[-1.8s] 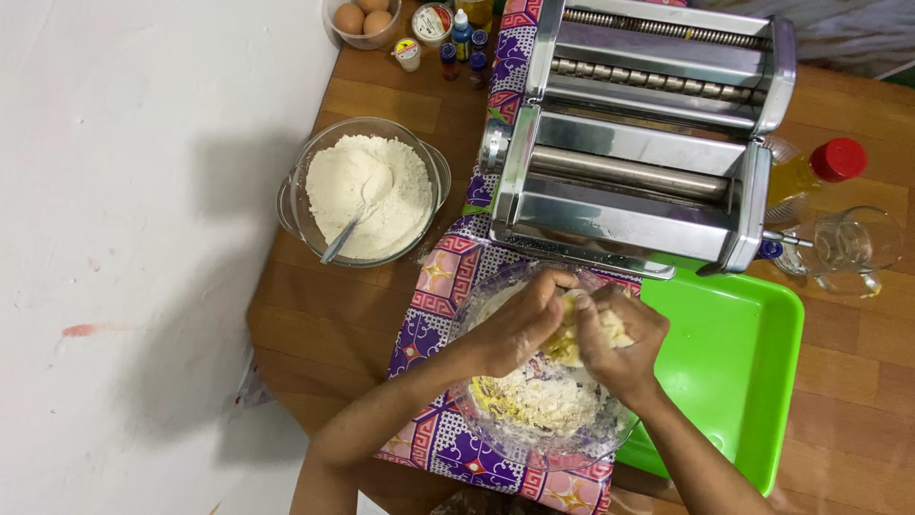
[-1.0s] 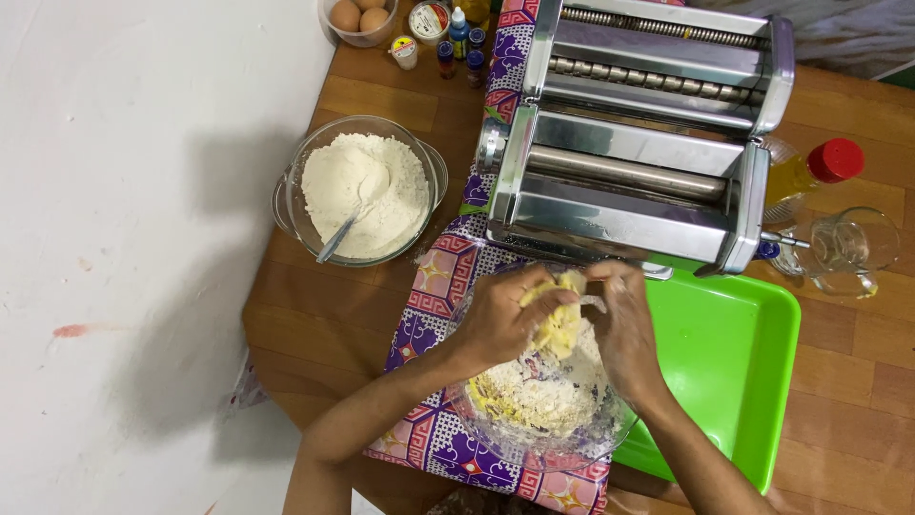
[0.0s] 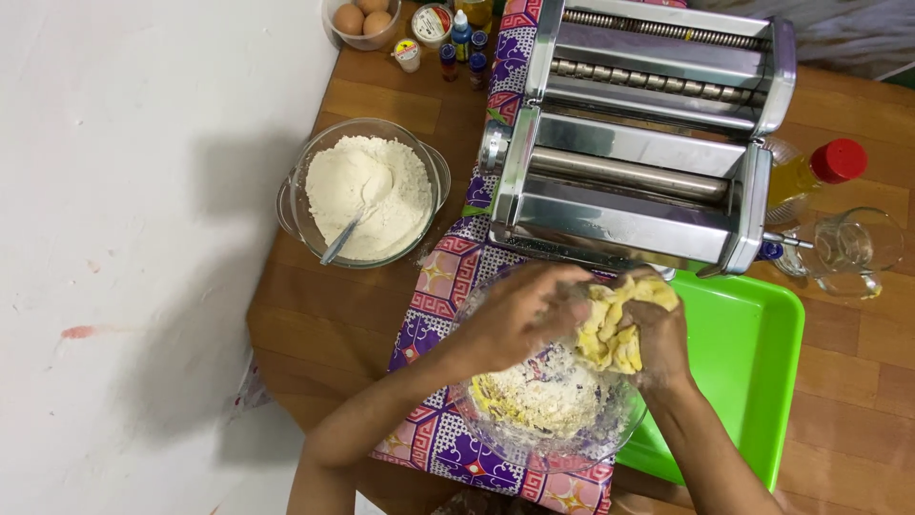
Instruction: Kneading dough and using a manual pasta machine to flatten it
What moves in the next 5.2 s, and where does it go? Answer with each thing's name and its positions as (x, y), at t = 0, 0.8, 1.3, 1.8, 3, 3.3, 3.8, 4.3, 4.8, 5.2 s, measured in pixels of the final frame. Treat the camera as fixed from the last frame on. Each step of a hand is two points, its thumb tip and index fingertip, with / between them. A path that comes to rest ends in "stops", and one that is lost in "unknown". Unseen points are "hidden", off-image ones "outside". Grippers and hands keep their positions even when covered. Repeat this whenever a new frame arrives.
large lump of yellow dough: (620, 322) (564, 325) (586, 326) (596, 322) (577, 323) (593, 333) (576, 342) (543, 338) (565, 332) (588, 328)
left hand: (580, 319)/(582, 277) (584, 341)/(565, 312) (557, 286)/(563, 285) (616, 359)/(596, 284) (550, 294)/(562, 282) (606, 369)/(604, 297) (599, 378)/(603, 302) (540, 296)/(550, 311) (541, 325)/(579, 297) (615, 392)/(594, 283)
right hand: (620, 321)/(616, 283) (615, 310)/(574, 267) (561, 330)/(597, 298) (608, 271)/(609, 287) (565, 311)/(583, 300) (597, 305)/(595, 312) (628, 292)/(600, 250) (520, 394)/(552, 310) (584, 303)/(583, 324) (636, 288)/(597, 290)

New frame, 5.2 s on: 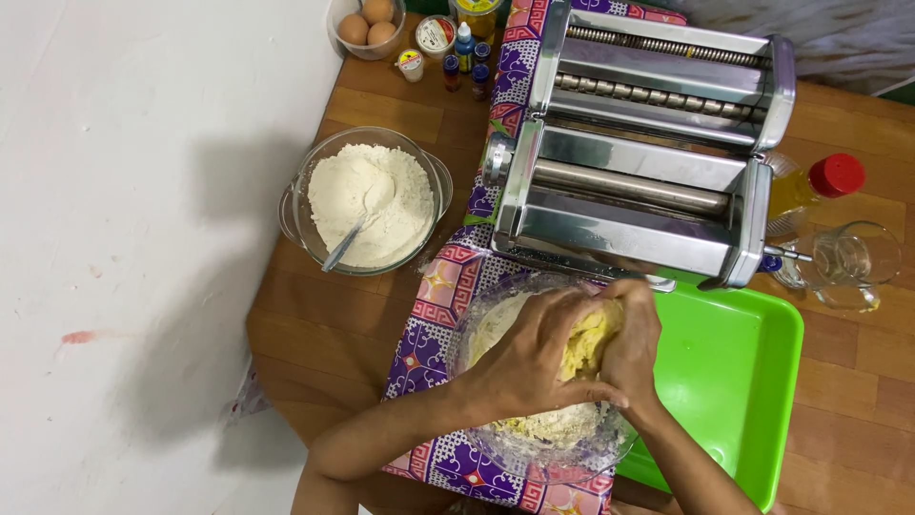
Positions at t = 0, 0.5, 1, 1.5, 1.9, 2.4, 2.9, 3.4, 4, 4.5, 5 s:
large lump of yellow dough: (590, 339) (557, 347) (559, 346) (567, 324) (556, 327) (556, 327) (555, 328) (554, 327) (566, 325) (579, 340) (560, 322)
glass flour bowl with handles: (365, 200) (365, 200) (365, 200) (365, 200) (365, 200) (366, 199) (369, 186) (390, 143) (396, 127) stops
left hand: (618, 404)/(597, 295) (570, 334)/(570, 315) (509, 311)/(555, 286) (491, 257)/(482, 257) (293, 207)/(263, 216) (302, 215)/(296, 226) (300, 201)/(298, 209) (321, 160)/(318, 169) (344, 153)/(315, 154) (514, 324)/(520, 285) (565, 310)/(564, 281)
right hand: (638, 300)/(598, 301) (546, 353)/(581, 309) (535, 354)/(567, 322) (537, 331)/(565, 308) (523, 342)/(542, 306) (527, 341)/(541, 308) (530, 338)/(542, 309) (527, 338)/(540, 307) (535, 331)/(549, 301) (570, 323)/(582, 317) (588, 320)/(592, 290)

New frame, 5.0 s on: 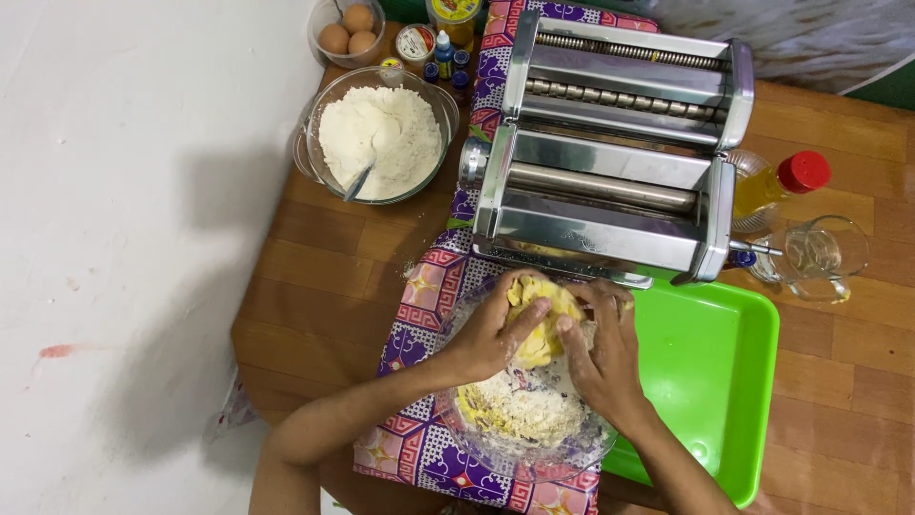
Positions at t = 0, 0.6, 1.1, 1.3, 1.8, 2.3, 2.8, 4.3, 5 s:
large lump of yellow dough: (539, 319) (546, 338) (558, 350) (550, 348) (376, 254) stops
clear patterned mixing bowl: (532, 375) (532, 375) (532, 375) (532, 375) (532, 371) (514, 365) (413, 322) (331, 276) (334, 276)
left hand: (545, 308)/(544, 279) (524, 284)/(548, 304) (541, 323)/(551, 305) (523, 335)/(532, 308) (483, 307)/(480, 290) (458, 308)/(462, 286) (375, 251)/(369, 239) (290, 233)/(289, 224) (411, 173)/(399, 153)
right hand: (568, 317)/(572, 287) (520, 375)/(543, 334) (571, 342)/(567, 333) (545, 371)/(546, 341) (593, 363)/(620, 313) (602, 363)/(590, 342) (505, 328)/(496, 306) (466, 334)/(449, 318) (527, 330)/(514, 318)

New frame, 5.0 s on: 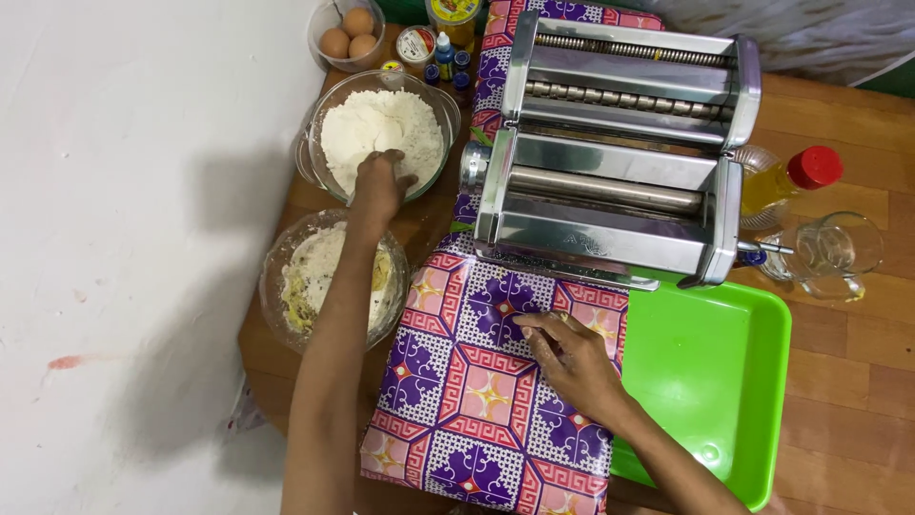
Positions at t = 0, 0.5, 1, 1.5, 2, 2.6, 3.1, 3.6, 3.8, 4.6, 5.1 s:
left hand: (412, 178)/(400, 158) (407, 174)/(414, 166) (392, 165)/(402, 161) (416, 215)/(424, 196) (549, 356)/(566, 360) (486, 330)/(516, 338) (524, 348)/(552, 355) (514, 328)/(523, 316) (507, 313)/(515, 300) (484, 302)/(497, 280) (482, 305)/(495, 280)
right hand: (530, 336)/(517, 324) (540, 331)/(525, 320) (553, 325)/(538, 316) (581, 302)/(569, 292) (595, 296)/(582, 288) (588, 298)/(575, 288) (586, 303)/(578, 296) (485, 397)/(500, 336) (462, 447)/(461, 367) (478, 423)/(469, 347) (475, 384)/(471, 315)

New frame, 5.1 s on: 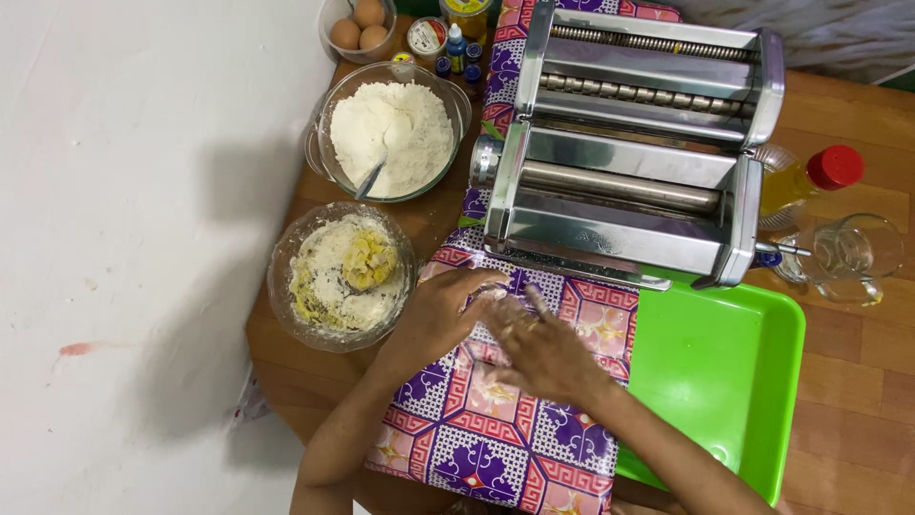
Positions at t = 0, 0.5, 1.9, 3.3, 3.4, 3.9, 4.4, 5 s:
large lump of yellow dough: (369, 259) (369, 259) (369, 259) (369, 255) (386, 267) (496, 319) (531, 324) (531, 314)
left hand: (490, 300)/(503, 275) (470, 299)/(487, 286) (455, 308)/(477, 291) (395, 253)/(367, 248) (411, 274)/(369, 251) (510, 342)/(512, 291) (536, 385)/(565, 306) (520, 329)/(540, 293)
right hand: (481, 379)/(478, 309) (509, 477)/(488, 385) (522, 463)/(499, 396) (527, 376)/(523, 345) (492, 372)/(501, 306) (496, 335)/(487, 276) (538, 324)/(535, 299) (523, 331)/(537, 293)

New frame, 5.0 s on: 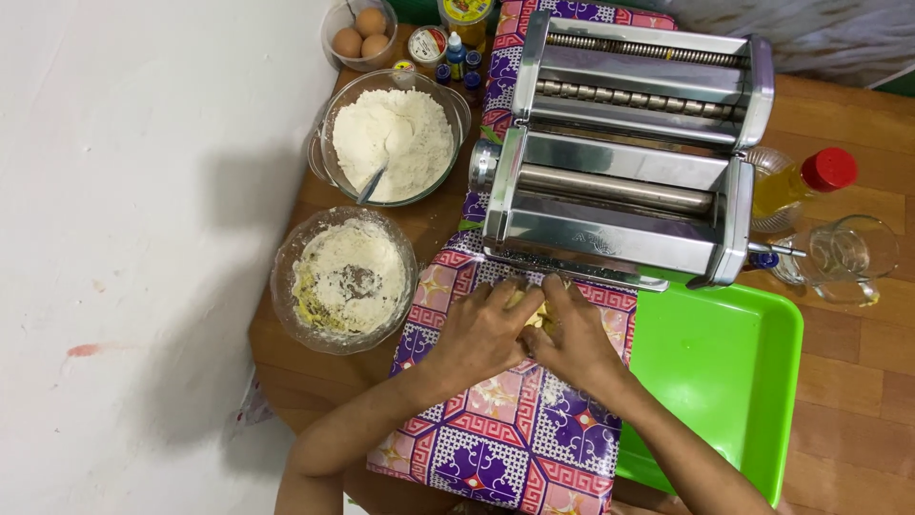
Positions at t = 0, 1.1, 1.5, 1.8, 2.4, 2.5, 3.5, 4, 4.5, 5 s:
large lump of yellow dough: (532, 312) (528, 322) (524, 321) (522, 321) (502, 302) (475, 289) (379, 279) stops
small piece of yellow dough: hidden hidden hidden (583, 318) (586, 317) (599, 320) (555, 300) (545, 313) (562, 294) (578, 288)
left hand: (521, 329)/(540, 293) (539, 358)/(530, 294) (547, 342)/(533, 312) (549, 323)/(544, 304) (528, 303)/(520, 279) (502, 283)/(491, 258) (560, 327)/(553, 278) (553, 286)/(533, 312) (523, 312)/(557, 258) (556, 307)/(567, 264)
right hand: (525, 331)/(537, 293) (551, 358)/(547, 306) (533, 333)/(541, 322) (554, 320)/(562, 310) (563, 331)/(560, 297) (578, 327)/(570, 298) (614, 274)/(556, 267) (585, 303)/(555, 291) (547, 300)/(556, 274) (591, 273)/(572, 291)

